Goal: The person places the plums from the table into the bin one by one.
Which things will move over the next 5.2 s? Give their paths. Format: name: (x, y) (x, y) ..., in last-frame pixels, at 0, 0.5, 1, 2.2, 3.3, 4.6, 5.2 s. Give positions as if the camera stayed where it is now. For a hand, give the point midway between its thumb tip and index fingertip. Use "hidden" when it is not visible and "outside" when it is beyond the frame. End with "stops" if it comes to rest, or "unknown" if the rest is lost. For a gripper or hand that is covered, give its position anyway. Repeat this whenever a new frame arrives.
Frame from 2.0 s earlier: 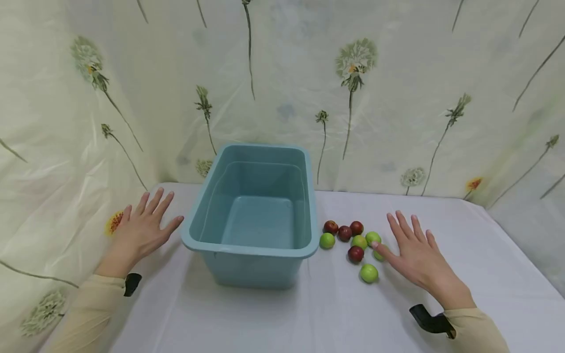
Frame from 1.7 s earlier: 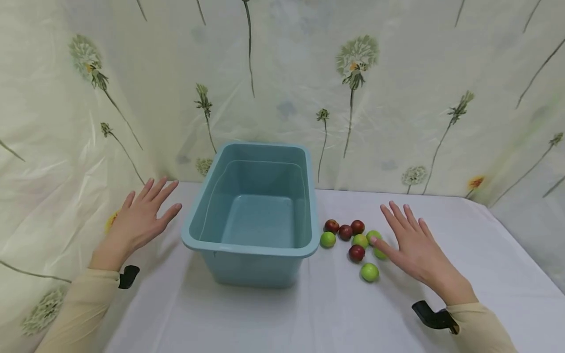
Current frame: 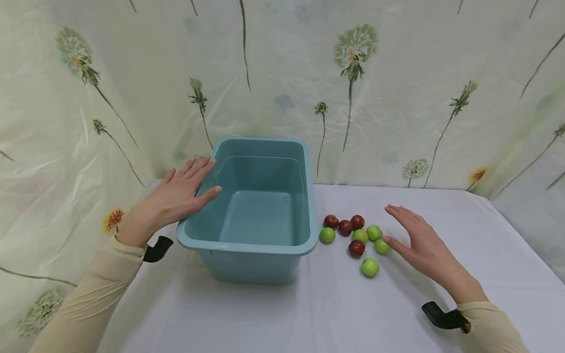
green plum: (382, 246) (382, 246) (382, 246) (382, 247) (385, 236) (370, 210) (361, 195)
right hand: (390, 222) (390, 228) (391, 232) (388, 244) (390, 233) (376, 209) (370, 195)

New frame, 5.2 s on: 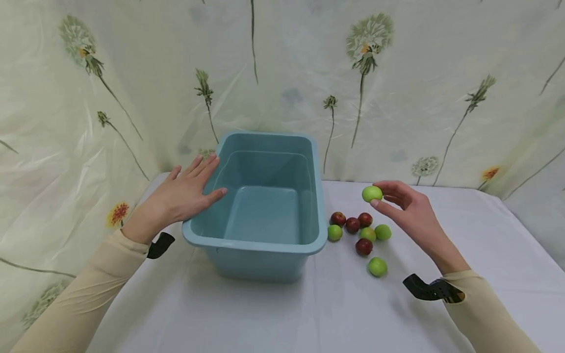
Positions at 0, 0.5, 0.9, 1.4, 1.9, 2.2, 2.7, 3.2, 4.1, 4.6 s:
green plum: (372, 194) (364, 185) (359, 176) (346, 168) (330, 161) (320, 156) (301, 156) (281, 155) (263, 170) (280, 221)
right hand: (380, 194) (373, 184) (368, 176) (356, 168) (340, 162) (330, 158) (313, 157) (292, 155) (275, 171) (275, 169)

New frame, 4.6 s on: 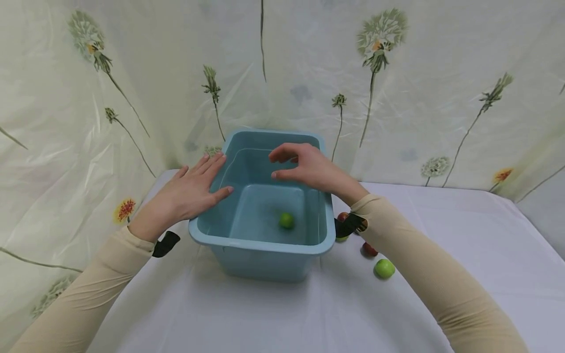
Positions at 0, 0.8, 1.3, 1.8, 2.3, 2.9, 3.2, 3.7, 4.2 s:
right hand: (282, 168) (306, 156) (329, 157) (346, 162) (361, 172) (377, 185) (385, 192) (395, 206) (398, 215)

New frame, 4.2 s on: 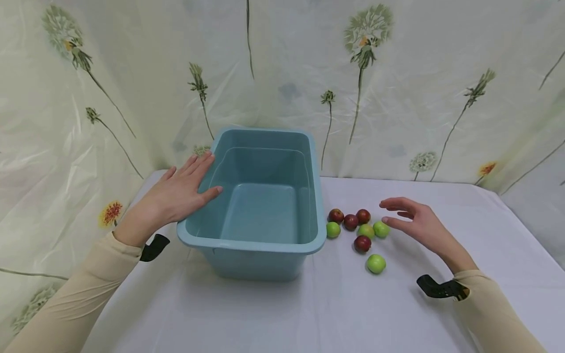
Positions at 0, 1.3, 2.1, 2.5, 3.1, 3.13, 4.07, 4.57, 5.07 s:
green plum: (381, 229) (382, 227) (379, 214) (377, 206) (370, 194) (369, 193) (352, 175) (339, 164) (322, 158)
right hand: (388, 211) (388, 225) (384, 212) (382, 204) (375, 193) (375, 192) (360, 174) (348, 164) (331, 158)

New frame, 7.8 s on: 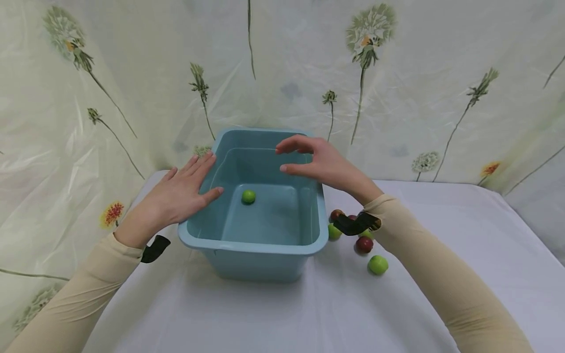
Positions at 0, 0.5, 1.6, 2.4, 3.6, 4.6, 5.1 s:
red plum: (365, 217) (365, 217) (365, 217) (365, 217) (365, 217) (365, 212) (364, 204)
right hand: (291, 161) (310, 160) (348, 174) (365, 191) (371, 210) (373, 210) (372, 202)

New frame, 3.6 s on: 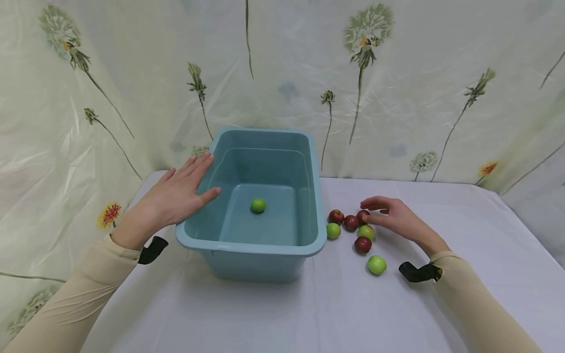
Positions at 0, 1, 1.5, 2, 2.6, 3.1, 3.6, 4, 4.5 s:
red plum: (363, 217) (363, 212) (362, 205) (359, 196) (352, 183) (342, 173) (331, 162) (314, 155) (296, 159)
right hand: (369, 210) (371, 210) (371, 202) (367, 194) (360, 182) (352, 173) (341, 163) (325, 157) (308, 159)

